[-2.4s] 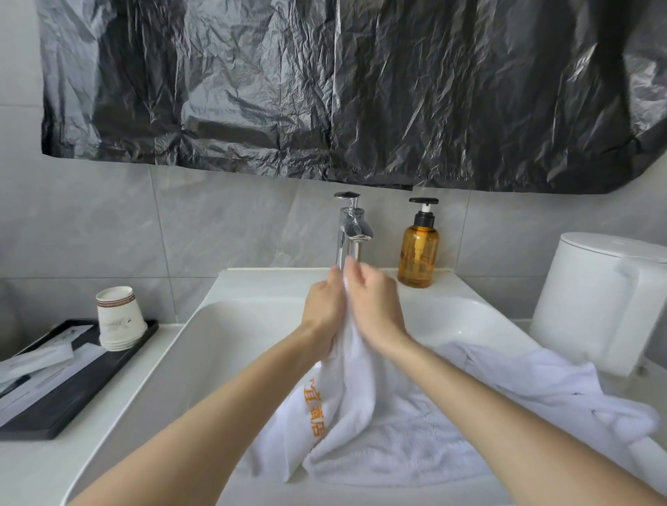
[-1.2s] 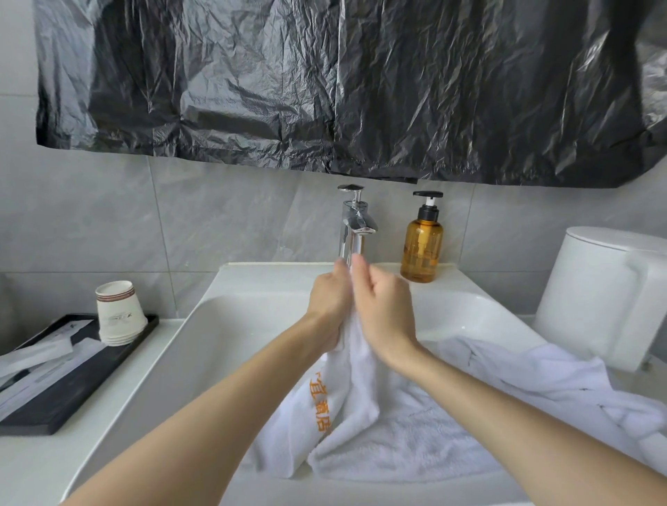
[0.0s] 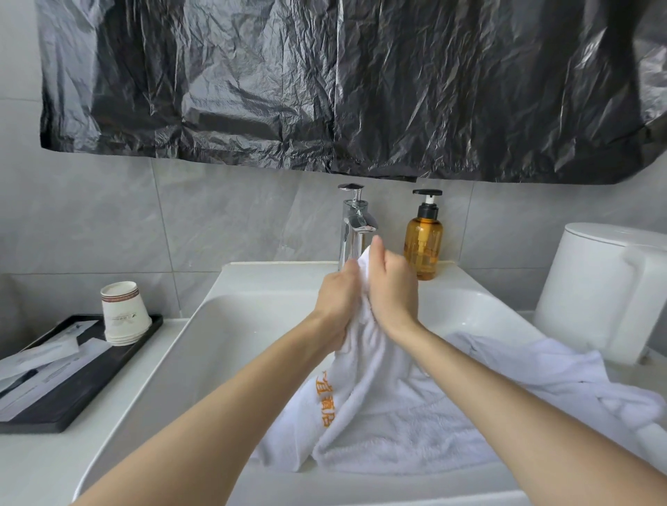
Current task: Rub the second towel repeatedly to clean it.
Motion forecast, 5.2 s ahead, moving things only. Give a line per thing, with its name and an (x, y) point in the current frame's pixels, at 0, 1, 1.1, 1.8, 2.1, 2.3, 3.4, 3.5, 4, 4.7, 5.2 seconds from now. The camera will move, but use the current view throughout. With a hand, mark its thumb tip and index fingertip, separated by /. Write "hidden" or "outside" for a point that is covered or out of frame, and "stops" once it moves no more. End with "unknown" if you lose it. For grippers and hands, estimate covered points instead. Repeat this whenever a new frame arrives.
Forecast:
left hand: (351, 263)/(369, 282) (354, 257)/(374, 278) (346, 253)/(360, 276) (355, 258)/(375, 280) (351, 258)/(367, 280) (352, 259)/(369, 280) (347, 263)/(353, 277) (349, 264)/(358, 279) (349, 263)/(360, 277) (340, 262)/(343, 278) (344, 263)/(346, 278)
right hand: (373, 237)/(374, 280) (373, 233)/(375, 277) (351, 248)/(359, 290) (374, 232)/(376, 274) (365, 238)/(373, 283) (373, 234)/(375, 276) (348, 248)/(352, 292) (362, 238)/(364, 283) (359, 237)/(365, 283) (338, 257)/(347, 291) (339, 258)/(352, 295)

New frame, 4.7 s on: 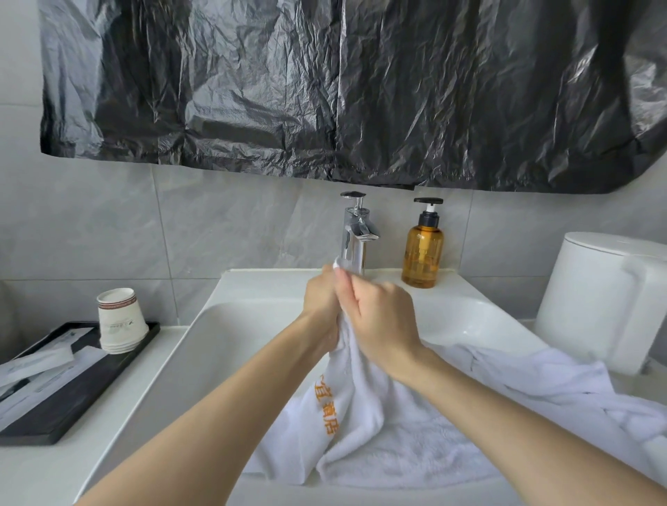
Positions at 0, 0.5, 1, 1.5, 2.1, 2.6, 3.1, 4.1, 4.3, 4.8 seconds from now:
white towel with orange lettering: (394, 417) (393, 420) (394, 417) (394, 412) (398, 408) (397, 407) (397, 410) (399, 402) (391, 384) (430, 385)
left hand: (342, 271)/(346, 287) (346, 271)/(349, 287) (347, 268)/(356, 285) (341, 267)/(350, 284) (351, 275)/(365, 290) (346, 272)/(363, 287) (346, 270)/(360, 284) (337, 244)/(353, 278) (374, 258)/(359, 291) (375, 362)/(380, 312)
right hand: (341, 266)/(350, 299) (343, 267)/(355, 304) (353, 254)/(365, 296) (350, 250)/(368, 293) (370, 246)/(376, 289) (366, 249)/(371, 292) (363, 247)/(363, 289) (355, 259)/(381, 293) (396, 229)/(415, 261) (486, 206)/(485, 237)

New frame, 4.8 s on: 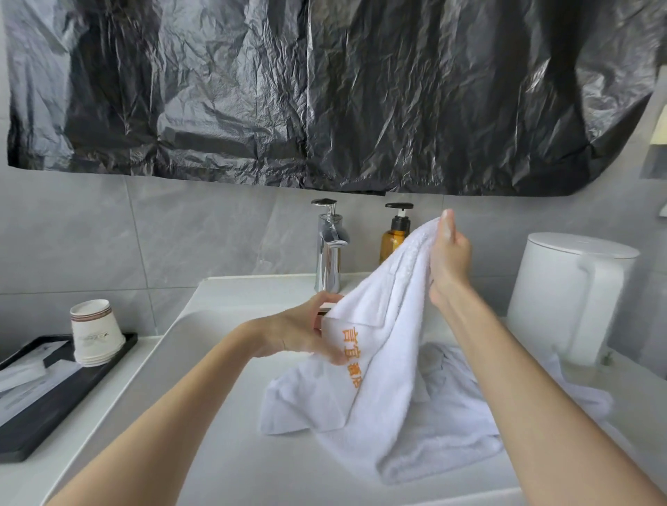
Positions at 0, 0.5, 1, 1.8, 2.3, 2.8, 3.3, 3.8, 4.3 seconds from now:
white towel with orange lettering: (398, 384) (388, 375) (392, 383) (379, 402) stops
left hand: (345, 364)/(351, 315) (307, 272)/(302, 242) (317, 295)/(315, 298) (318, 260)/(344, 286) (323, 268)/(348, 288) (325, 270)/(349, 293) (322, 270)/(346, 293) (323, 266)/(345, 292) (318, 266)/(345, 291)
right hand: (448, 211)/(447, 241) (425, 229)/(430, 260) (448, 239)/(441, 266) (341, 246)/(347, 287) (345, 250)/(350, 286) (347, 252)/(352, 287) (348, 251)/(350, 288) (341, 258)/(349, 292) (342, 253)/(348, 287)

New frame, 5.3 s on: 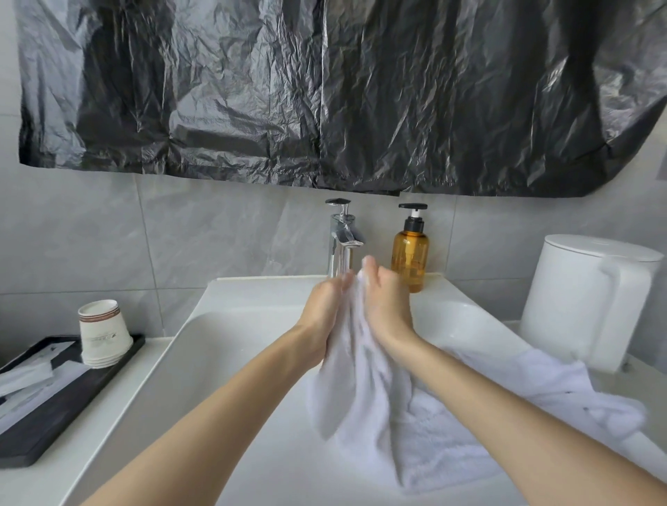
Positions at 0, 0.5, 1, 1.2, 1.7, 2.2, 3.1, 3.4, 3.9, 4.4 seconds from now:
left hand: (349, 276)/(369, 293) (346, 283)/(365, 299) (339, 285)/(357, 299) (340, 283)/(361, 297) (342, 279)/(361, 295) (347, 263)/(367, 289) (336, 270)/(358, 292) (338, 273)/(361, 294) stops
right hand: (366, 256)/(364, 292) (356, 258)/(363, 294) (351, 258)/(356, 294) (359, 254)/(364, 291) (358, 254)/(361, 291) (362, 253)/(362, 289) (355, 256)/(362, 292) stops

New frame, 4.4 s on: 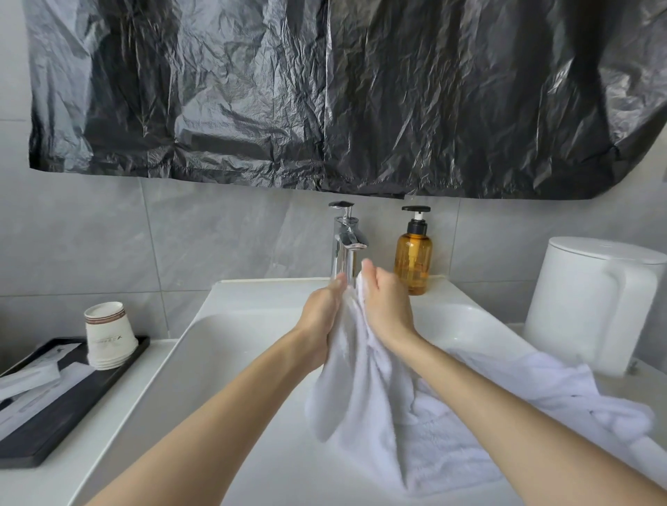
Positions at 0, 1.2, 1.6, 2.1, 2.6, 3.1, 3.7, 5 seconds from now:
white towel with orange lettering: (396, 411) (412, 390) (410, 389) (412, 384) (399, 388) (399, 419) (397, 414) (391, 427)
left hand: (343, 279)/(364, 299) (364, 284)/(350, 310) (391, 296)/(400, 306) (344, 277)/(335, 271) (328, 251)/(324, 259) (332, 264)/(349, 292) (334, 268)/(363, 292) (335, 258)/(343, 283)
right hand: (362, 260)/(367, 296) (417, 202)/(432, 239) (449, 189)/(445, 228) (448, 198)/(462, 239) (408, 211)/(425, 249) (334, 261)/(352, 303) (358, 251)/(364, 293) (344, 267)/(349, 304)

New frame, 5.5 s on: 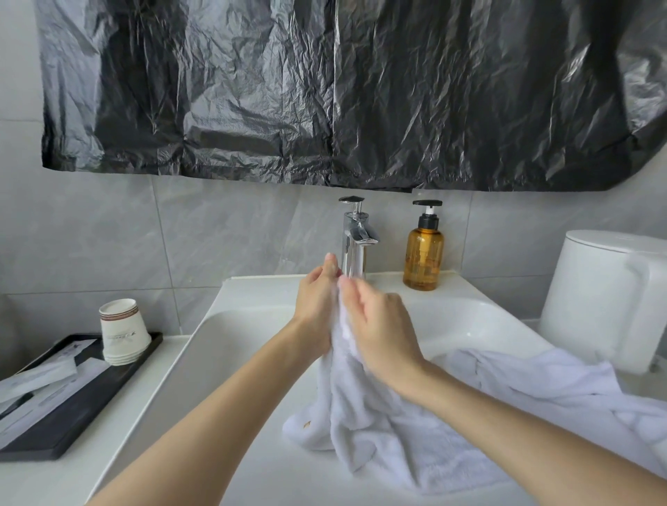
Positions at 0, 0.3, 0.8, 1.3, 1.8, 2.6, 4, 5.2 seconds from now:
white towel with orange lettering: (401, 426) (404, 431) (410, 417) (420, 397) (387, 381) (385, 359) (382, 390) (382, 395)
left hand: (337, 254)/(345, 280) (323, 259)/(337, 282) (324, 258)/(342, 280) (368, 278)/(378, 290) (296, 226)/(287, 231) (235, 238)/(229, 235) (352, 261)/(384, 279) (346, 270)/(374, 286)
right hand: (345, 270)/(351, 302) (335, 278)/(331, 302) (329, 282)/(341, 318) (383, 225)/(398, 253) (364, 323)/(384, 331) (388, 293)/(433, 307) (370, 246)/(381, 274) (361, 259)/(366, 284)

